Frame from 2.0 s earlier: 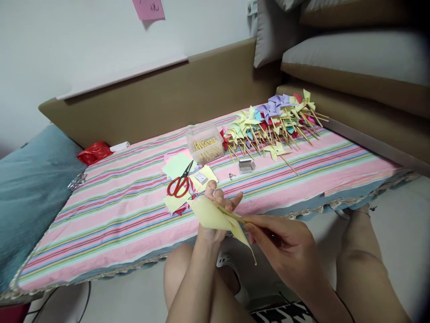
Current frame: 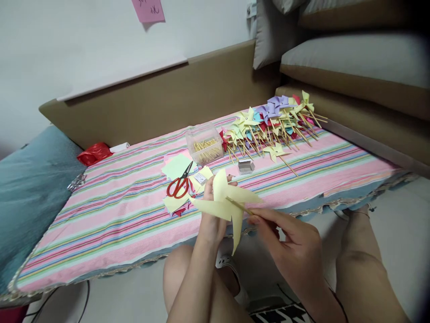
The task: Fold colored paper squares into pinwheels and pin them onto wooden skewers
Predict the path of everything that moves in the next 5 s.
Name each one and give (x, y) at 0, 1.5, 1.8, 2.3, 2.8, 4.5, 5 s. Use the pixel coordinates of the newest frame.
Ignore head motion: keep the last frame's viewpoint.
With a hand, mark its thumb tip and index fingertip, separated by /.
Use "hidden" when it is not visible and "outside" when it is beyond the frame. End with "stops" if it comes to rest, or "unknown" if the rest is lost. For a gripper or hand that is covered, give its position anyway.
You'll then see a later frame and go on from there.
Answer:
yellow pinwheel on wooden skewer: (226, 202) (234, 192) (223, 187) (222, 181) (301, 155) (300, 144) (300, 144)
left hand: (216, 185)/(217, 177) (237, 196)/(217, 185) (227, 189)/(212, 186) (223, 186)/(217, 183) (220, 185)/(219, 185) unknown
right hand: (255, 218)/(248, 213) (253, 211)/(249, 209) (255, 210)/(253, 206) (260, 207)/(257, 208) (315, 180)/(313, 183) unknown

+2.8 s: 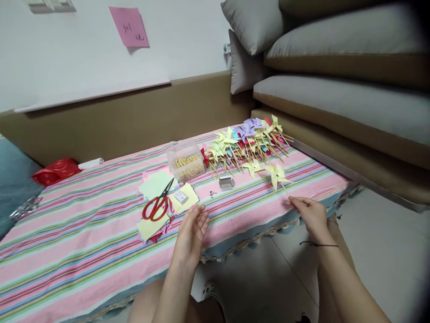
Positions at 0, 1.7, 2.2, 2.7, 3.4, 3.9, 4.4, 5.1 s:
yellow pinwheel on wooden skewer: (275, 174) (275, 161) stops
yellow pinwheel paper: (186, 197) (186, 197) (186, 197) (186, 197) (186, 198) (179, 196) (185, 182) (190, 185)

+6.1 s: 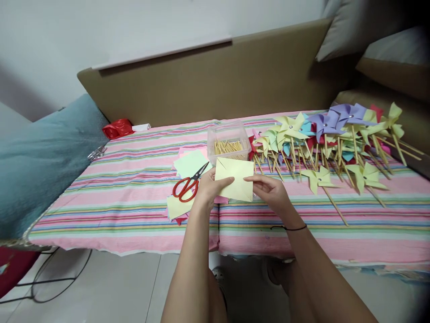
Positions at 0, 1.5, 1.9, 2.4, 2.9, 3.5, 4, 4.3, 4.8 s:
yellow pinwheel paper: (234, 179) (261, 178) (263, 182) (262, 184) (261, 185) (259, 186) (256, 197) (258, 196) (263, 197)
left hand: (238, 178)/(232, 170) (266, 178)/(255, 171) (265, 178)/(256, 173) (262, 184)/(250, 174) (265, 185)/(250, 173) (261, 180)/(245, 174) (251, 183)/(247, 181) (262, 183)/(255, 189) (267, 197)/(257, 188)
right hand: (250, 186)/(245, 180) (268, 180)/(281, 166) (270, 181)/(284, 166) (269, 183)/(281, 167) (268, 184)/(278, 168) (265, 184)/(277, 168) (258, 193)/(265, 174) (260, 192)/(267, 173) (264, 193)/(269, 174)

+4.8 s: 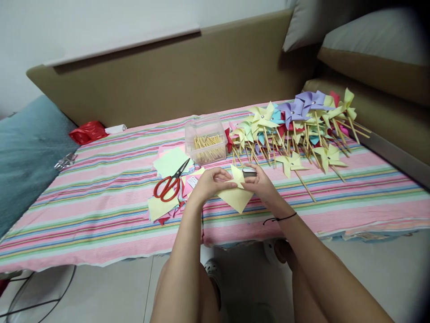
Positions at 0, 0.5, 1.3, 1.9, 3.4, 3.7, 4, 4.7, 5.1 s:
yellow pinwheel paper: (237, 188) (237, 188) (236, 188) (237, 189) (238, 183) (238, 183) (237, 181) (227, 168) (229, 165)
left hand: (240, 188)/(231, 180) (235, 184)/(229, 179) (233, 185)/(229, 180) (235, 189)/(229, 179) (240, 180)/(220, 171) (239, 180)/(221, 171) (238, 179)/(220, 170) (223, 166)/(208, 164) (224, 163)/(210, 165)
right hand: (238, 184)/(245, 165) (238, 185)/(244, 164) (237, 185)/(246, 164) (237, 187)/(246, 165) (240, 177)/(252, 160) (241, 177)/(253, 159) (240, 178)/(252, 158) (248, 172)/(255, 153) (235, 181)/(232, 176)

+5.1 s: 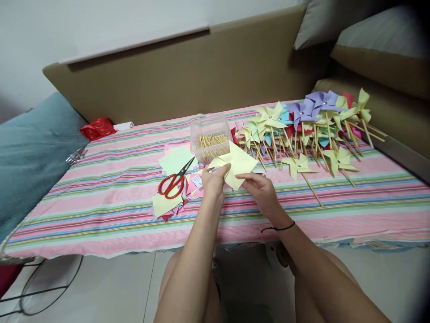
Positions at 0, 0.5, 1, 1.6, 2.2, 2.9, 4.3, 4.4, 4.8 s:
yellow pinwheel paper: (234, 164) (248, 166) (250, 168) (250, 168) (248, 168) (249, 169) (240, 181) stops
left hand: (229, 163)/(215, 164) (244, 166)/(224, 162) (248, 168)/(226, 166) (248, 168)/(225, 166) (246, 168)/(224, 165) (248, 170)/(229, 165) (238, 183)/(224, 167) stops
right hand: (240, 181)/(237, 176) (251, 171)/(252, 173) (252, 171)/(271, 158) (250, 172)/(270, 158) (248, 171)/(264, 161) (249, 172)/(265, 161) (243, 183)/(241, 180) (242, 182)/(243, 179) (243, 183)/(254, 172)

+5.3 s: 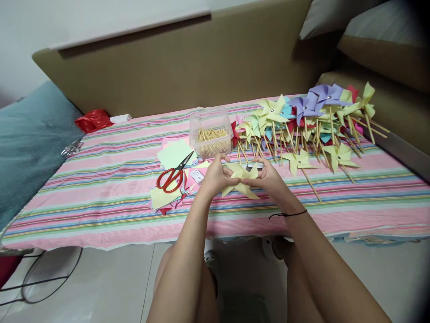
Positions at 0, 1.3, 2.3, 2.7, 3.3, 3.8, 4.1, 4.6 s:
yellow pinwheel paper: (241, 180) (241, 175) (219, 165) (223, 165) (224, 165) (226, 165) (233, 165) (235, 165)
small metal pin: hidden hidden hidden (232, 182) (239, 171) (246, 164) (236, 167) (239, 166)
left hand: (242, 181)/(229, 163) (240, 175)/(226, 159) (218, 165)/(200, 153) (222, 165)/(204, 154) (223, 165)/(205, 153) (224, 167)/(211, 155) (232, 168)/(219, 154) (238, 167)/(222, 153)
right hand: (243, 180)/(252, 162) (242, 175)/(251, 158) (238, 178)/(237, 181) (234, 184)/(231, 191) (235, 171)/(239, 173) (246, 164)/(247, 163) (238, 170)/(239, 169) (241, 170)/(241, 170)

